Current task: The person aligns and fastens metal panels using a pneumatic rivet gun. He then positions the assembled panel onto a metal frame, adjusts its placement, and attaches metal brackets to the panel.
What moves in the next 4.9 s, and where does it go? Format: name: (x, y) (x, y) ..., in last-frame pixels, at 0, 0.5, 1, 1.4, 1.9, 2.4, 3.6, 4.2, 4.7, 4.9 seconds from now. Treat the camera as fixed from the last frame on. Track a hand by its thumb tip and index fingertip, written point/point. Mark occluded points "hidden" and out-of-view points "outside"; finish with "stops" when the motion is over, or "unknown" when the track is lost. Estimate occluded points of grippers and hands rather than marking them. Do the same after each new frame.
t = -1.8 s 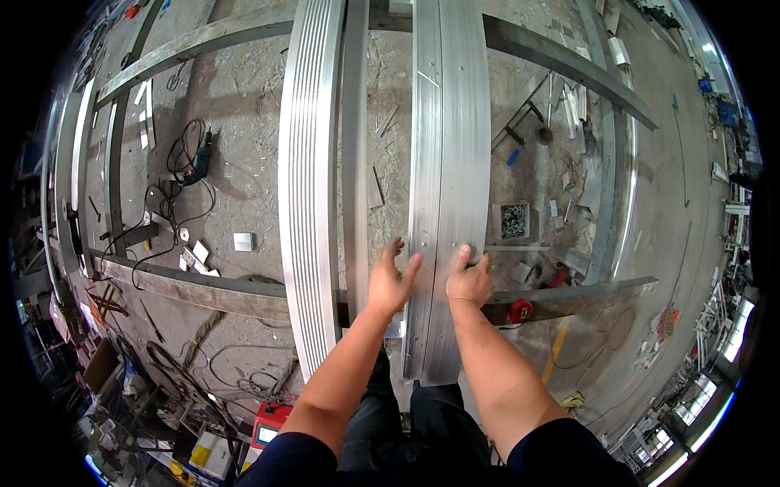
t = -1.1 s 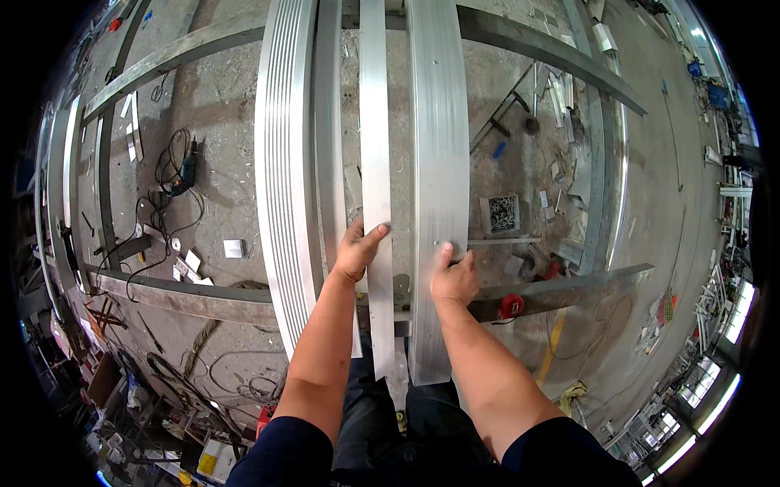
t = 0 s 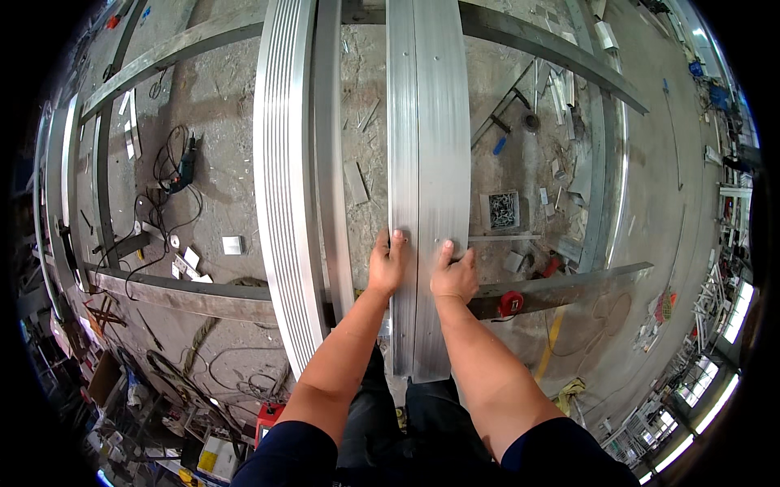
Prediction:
narrow aluminum angle strip: (328, 168) (330, 187) (344, 192) (332, 202) (334, 206) (332, 223) stops
narrow aluminum strip with holes: (403, 168) (402, 208) (402, 208) (402, 208) (402, 208) (402, 208) (372, 250) (375, 254) (375, 259) (377, 266)
wide flat aluminum profile: (444, 168) (445, 184) (445, 192) (446, 200) (448, 201) (450, 199) (442, 224) (441, 261) stops
small aluminum spacer block: (380, 322) (380, 322) (380, 322) (383, 322) (380, 320) (388, 324) (394, 327) (394, 323) stops
left hand: (401, 233)/(398, 231) (356, 234)/(320, 226) (360, 215)/(334, 217) (376, 325)/(378, 304) (356, 278)/(352, 272) (386, 323)/(385, 320) (376, 293)/(373, 286) (374, 289)/(371, 283) (374, 290)/(373, 286) (378, 291)/(378, 287)
right hand: (448, 243)/(466, 253) (448, 236)/(468, 246) (448, 234)/(469, 246) (448, 236)/(466, 248) (450, 235)/(471, 247) (452, 234)/(469, 248) (452, 232)/(465, 244) (385, 360)/(389, 325) (379, 350)/(381, 327) (386, 368)/(381, 351)

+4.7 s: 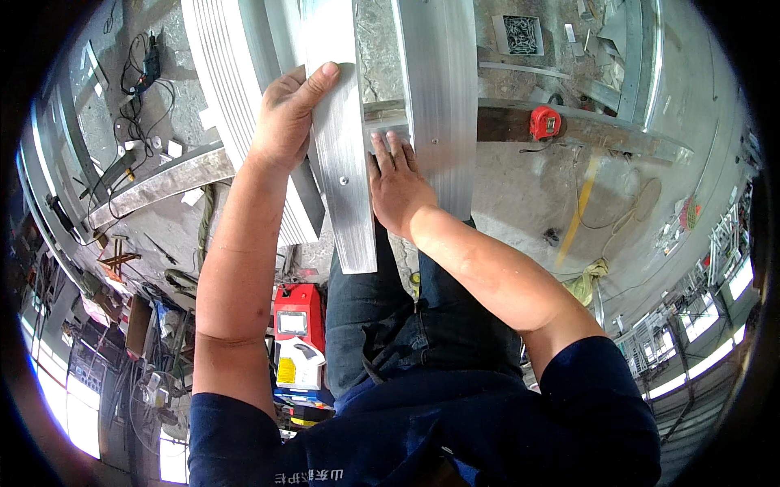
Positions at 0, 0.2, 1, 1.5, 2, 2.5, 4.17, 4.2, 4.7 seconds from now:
narrow aluminum strip with holes: (329, 24) (338, 32) (348, 29) (360, 33) (383, 11) outside outside stops
wide flat aluminum profile: (439, 30) (439, 30) (439, 30) (439, 30) (433, 4) outside outside stops
small aluminum spacer block: (388, 138) (390, 137) (391, 121) (369, 145) stops
left hand: (330, 64)/(339, 75) (335, 62)/(346, 75) (345, 60)/(354, 69) (356, 60)/(362, 67) (391, 63)/(385, 71) (409, 52)/(388, 49) (332, 10)/outside (332, 5)/outside (337, 9)/outside
right hand: (372, 184)/(371, 150) (385, 210)/(378, 188) (372, 145)/(367, 126) (429, 109)/(427, 86) outside/(469, 6) (432, 4)/(471, 14) (434, 12)/(474, 21) (434, 12)/(474, 21) outside

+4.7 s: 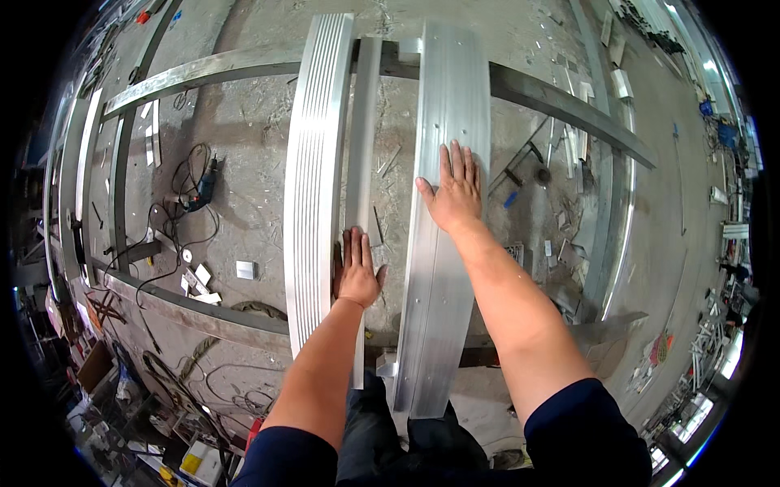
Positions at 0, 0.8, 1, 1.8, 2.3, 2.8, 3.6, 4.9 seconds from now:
narrow aluminum angle strip: (360, 189) (360, 189) (353, 188) (326, 187) (357, 186) (371, 189) (386, 184) (403, 185)
left hand: (383, 266)/(359, 234) (404, 62)/(409, 38) (378, 72)/(381, 55) (347, 239)/(322, 220) (366, 254)/(332, 235) (376, 259)/(364, 249) (386, 285)/(373, 256) (417, 278)/(384, 234)
right hand: (422, 183)/(449, 149) (414, 192)/(438, 157) (392, 195)/(417, 159) (392, 186)/(423, 150) (412, 183)/(438, 149) unknown

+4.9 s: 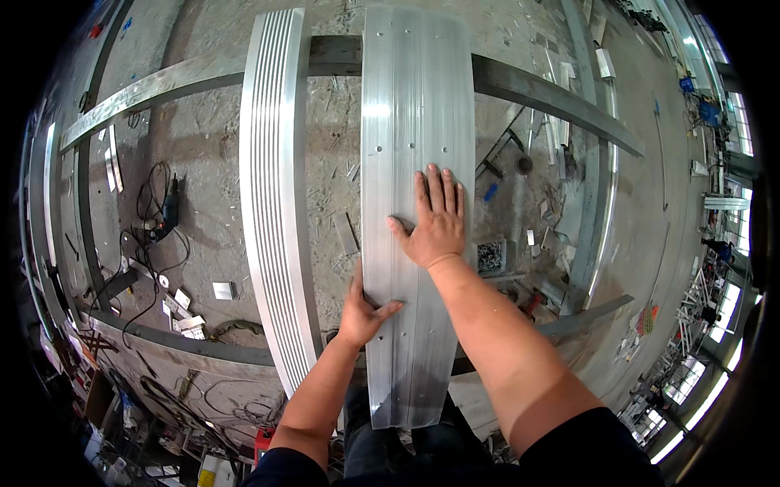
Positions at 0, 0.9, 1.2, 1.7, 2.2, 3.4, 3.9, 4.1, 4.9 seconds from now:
ribbed aluminum profile: (272, 201) (272, 201) (272, 201) (272, 201) (272, 201) (332, 271) (299, 237) (285, 231) (294, 236)
left hand: (401, 307)/(362, 261) (399, 309)/(359, 263) (374, 222)/(340, 184) (439, 67)/(425, 30) (372, 211)/(328, 173) (328, 294)/(317, 265) (277, 285)/(277, 254) (287, 289)/(272, 249) (286, 295)/(287, 264)
right hand: (394, 217)/(421, 173) (391, 219)/(420, 173) (394, 222)/(420, 175) (388, 224)/(416, 178) (393, 220)/(422, 174) (407, 197)/(433, 160) (399, 205)/(428, 166) (396, 206)/(426, 165) unknown

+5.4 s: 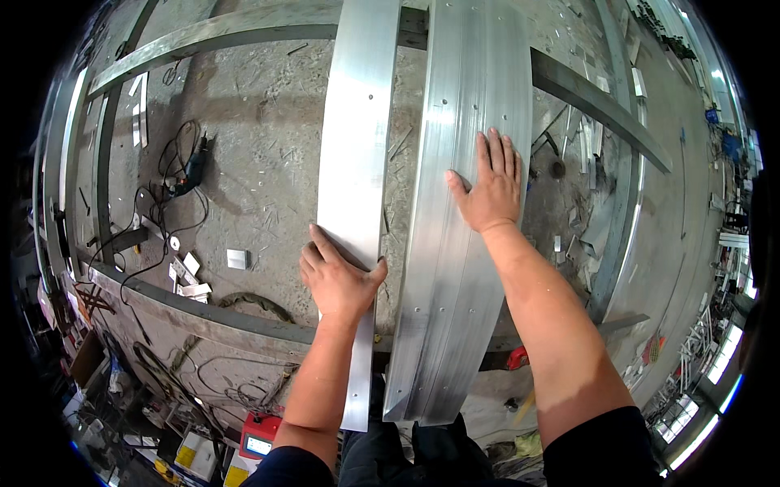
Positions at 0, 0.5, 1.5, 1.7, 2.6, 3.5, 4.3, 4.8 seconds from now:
ribbed aluminum profile: (353, 189) (370, 192) (390, 207) (372, 352) stops
left hand: (377, 265)/(309, 230) (361, 235)/(346, 200) (382, 233)/(343, 219) (333, 347)/(300, 322) (308, 484)/(308, 475) outside/(292, 484) (201, 463)/(205, 461) (106, 389)/(108, 388)

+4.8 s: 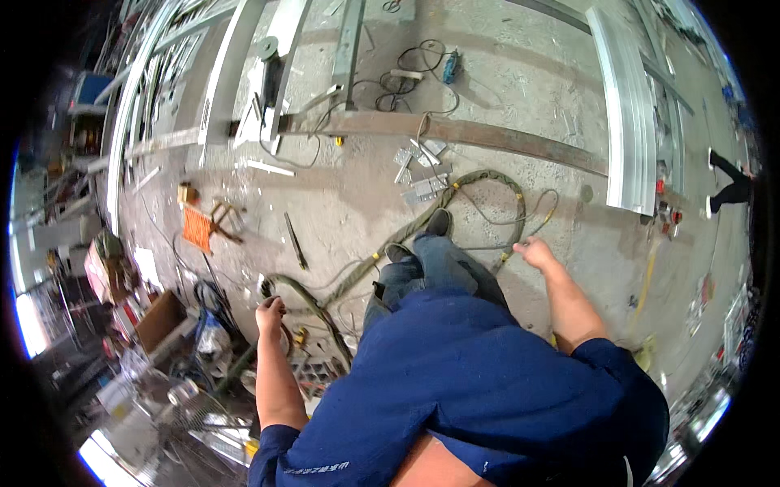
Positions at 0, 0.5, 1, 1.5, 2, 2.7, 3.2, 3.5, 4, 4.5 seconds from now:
perforated metal hinge brackets: (427, 189) (427, 189) (427, 189) (421, 190) (423, 191) (413, 192) (417, 196) (411, 189) (425, 180) (373, 178)
left hand: (278, 299)/(280, 298) (317, 276)/(316, 272) (379, 175)/(381, 166) (442, 126)/(430, 110) (440, 129)/(430, 109) (443, 129)/(437, 117) (440, 127)/(427, 108) (441, 130)/(428, 111) (420, 160)/(414, 155) (364, 158)/(374, 163)
right hand: (515, 245)/(523, 244) (436, 316)/(434, 312) (395, 285)/(395, 287) (413, 192)/(422, 182) (434, 187)/(436, 172) (417, 193)/(414, 184) (420, 198)/(418, 193) (415, 194)/(417, 186) (423, 175)/(424, 171) (402, 165)/(402, 169)

